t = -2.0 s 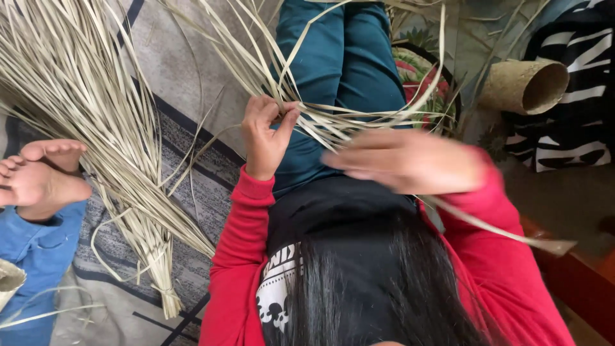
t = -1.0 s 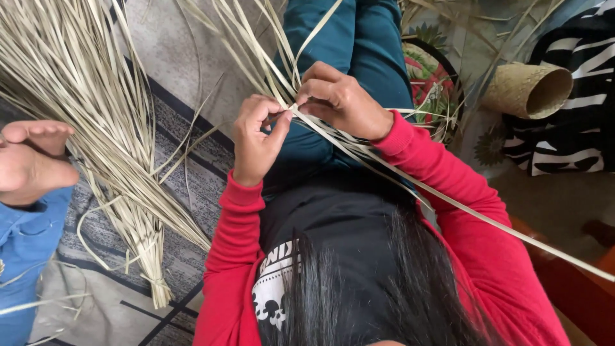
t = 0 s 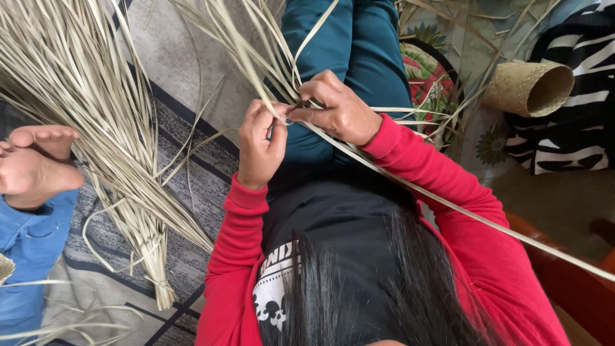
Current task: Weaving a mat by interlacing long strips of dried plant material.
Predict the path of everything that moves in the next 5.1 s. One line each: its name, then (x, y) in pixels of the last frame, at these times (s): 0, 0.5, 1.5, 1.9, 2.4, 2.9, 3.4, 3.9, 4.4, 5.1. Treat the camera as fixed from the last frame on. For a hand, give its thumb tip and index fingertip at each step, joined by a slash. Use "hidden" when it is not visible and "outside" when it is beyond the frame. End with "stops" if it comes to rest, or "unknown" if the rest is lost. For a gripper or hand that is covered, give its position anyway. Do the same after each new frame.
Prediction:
partly woven bunch of dried strips: (293, 106) (295, 109) (298, 114) (298, 113) (303, 106) (300, 108) (299, 103) (314, 108) (319, 109) (320, 128)
left hand: (280, 114)/(292, 115) (295, 114)/(292, 113) (294, 112)/(291, 119) (289, 112)/(287, 123) (294, 120)/(296, 108) (283, 108)/(287, 108) (283, 105)/(285, 111) (297, 114)/(299, 108) (227, 58)/(260, 83) (333, 122)/(329, 79)
right hand: (301, 115)/(291, 113) (277, 90)/(287, 98) (314, 184)/(332, 156) (305, 128)/(307, 113) (302, 129)/(309, 131) (307, 128)/(293, 125) (321, 138)/(318, 125) (482, 87)/(566, 41) (346, 122)/(339, 89) (337, 140)/(336, 106)

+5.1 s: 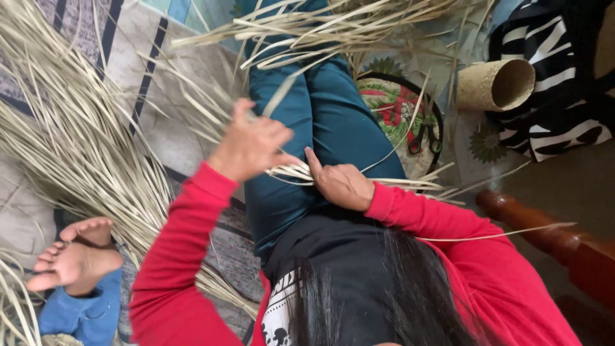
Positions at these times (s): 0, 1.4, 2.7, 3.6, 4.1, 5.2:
partly woven bunch of dried strips: (296, 171) (279, 164) (280, 171) stops
single long dried strip: hidden (274, 61) (319, 130) (247, 105) (248, 80) (251, 74)
left hand: (301, 165)/(291, 131) (275, 66)/(256, 61) (316, 140)/(311, 142) (245, 97)/(247, 95) (249, 69)/(250, 73) (252, 67)/(251, 68)
right hand: (321, 175)/(312, 147) (311, 200)/(309, 145) (335, 106)/(321, 109) (313, 57)/(314, 56) (283, 49)/(286, 53) (281, 49)/(269, 42)

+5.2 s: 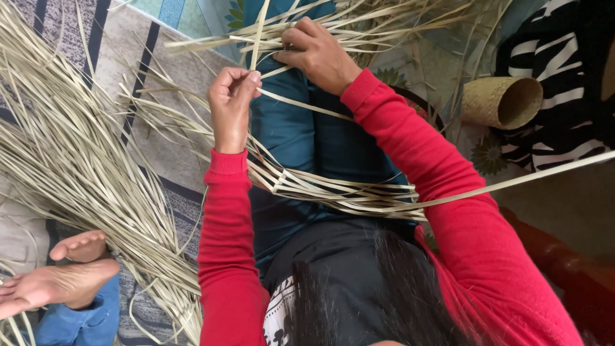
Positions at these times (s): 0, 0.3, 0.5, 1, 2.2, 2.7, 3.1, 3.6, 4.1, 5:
single long dried strip: (255, 83) (255, 85) (253, 84) (248, 83) (285, 70) (254, 66) (285, 101) (225, 138) (185, 163) (231, 157)
left hand: (256, 76)/(254, 77) (255, 78)/(254, 79) (253, 77)/(252, 78) (254, 76)/(246, 78) (291, 73)/(282, 79) (254, 68)/(244, 71) (271, 101)/(263, 104) unknown
right hand: (284, 58)/(273, 51) (288, 58)/(290, 59) (348, 26)/(346, 26) (451, 5)/(454, 6) (301, 61)/(298, 61) (506, 26)/(525, 31) (302, 140)/(310, 105) (417, 55)/(412, 48) (420, 139)/(419, 134) (446, 148)/(446, 145)

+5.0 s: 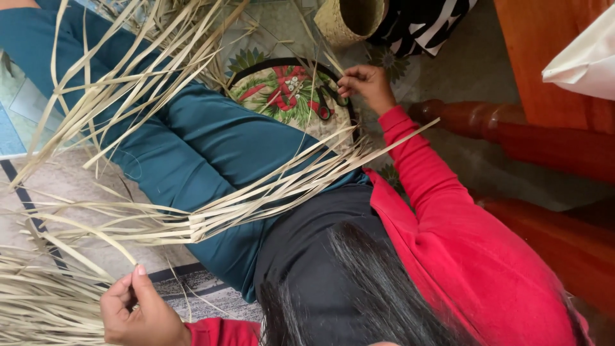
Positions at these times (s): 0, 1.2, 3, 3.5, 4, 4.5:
single long dried strip: (133, 261) (106, 284) (96, 231) (79, 306) (149, 258) outside
left hand: (135, 269)/(135, 281) (95, 299)/(94, 307) (86, 245)/(94, 242) (93, 315)/(83, 303) (153, 263)/(144, 268) outside
right hand: (344, 80)/(342, 77) outside (206, 41)/(197, 49) (206, 164)/(191, 160) (169, 166)/(137, 166) (183, 123)/(181, 126)

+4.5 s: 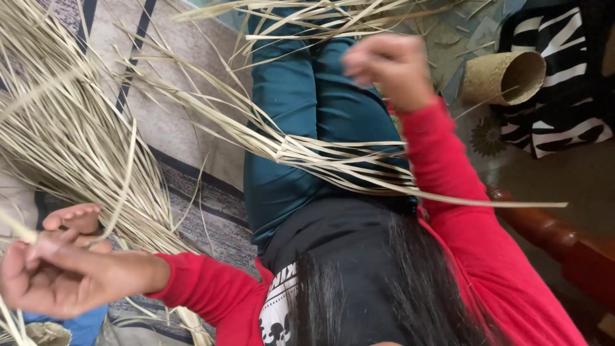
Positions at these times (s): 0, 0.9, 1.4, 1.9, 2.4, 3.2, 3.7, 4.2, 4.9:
partly woven bunch of dried strips: (284, 149) (278, 146) (273, 151) (267, 154) (268, 153) (274, 153) stops
single long dried strip: (38, 238) (272, 147) (267, 153) (260, 157) (261, 156) (267, 154) (270, 151) (269, 152) hidden
left hand: (42, 236)/(24, 238) (270, 147)/(270, 142) (267, 160)/(254, 155) (260, 163)/(239, 158) (262, 163)/(237, 158) (270, 157)/(266, 159) (266, 152)/(264, 161) (279, 152)/(275, 156) (280, 153)/(274, 152)
right hand: (353, 62)/(349, 63) (276, 134)/(277, 131) (270, 141)/(270, 138) (263, 144)/(269, 139) (268, 148)/(267, 146) (271, 146)/(273, 143) (279, 156)/(288, 151) (274, 143)/(272, 149) (270, 137)/(266, 135)

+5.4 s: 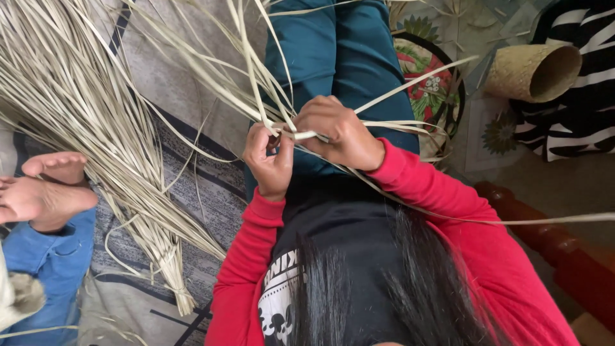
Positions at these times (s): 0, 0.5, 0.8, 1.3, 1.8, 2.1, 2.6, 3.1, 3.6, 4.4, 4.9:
left hand: (287, 126)/(286, 140) (285, 123)/(285, 116) (292, 125)/(291, 124) (297, 129)/(295, 129) (289, 129)/(288, 129) (286, 123)/(284, 120) (286, 122)/(287, 120) (262, 97)/(264, 98) (292, 154)/(280, 146) (276, 145)/(277, 148) (278, 144)/(278, 148)
right hand: (294, 137)/(298, 138) (299, 141)/(305, 139) (314, 129)/(320, 125) (296, 131)/(311, 139) (295, 129)/(303, 132) (337, 140)/(318, 127) (404, 108)/(441, 82) (319, 159)/(312, 128) (307, 151)/(294, 120) (286, 149)/(275, 144) (293, 152)/(297, 143)

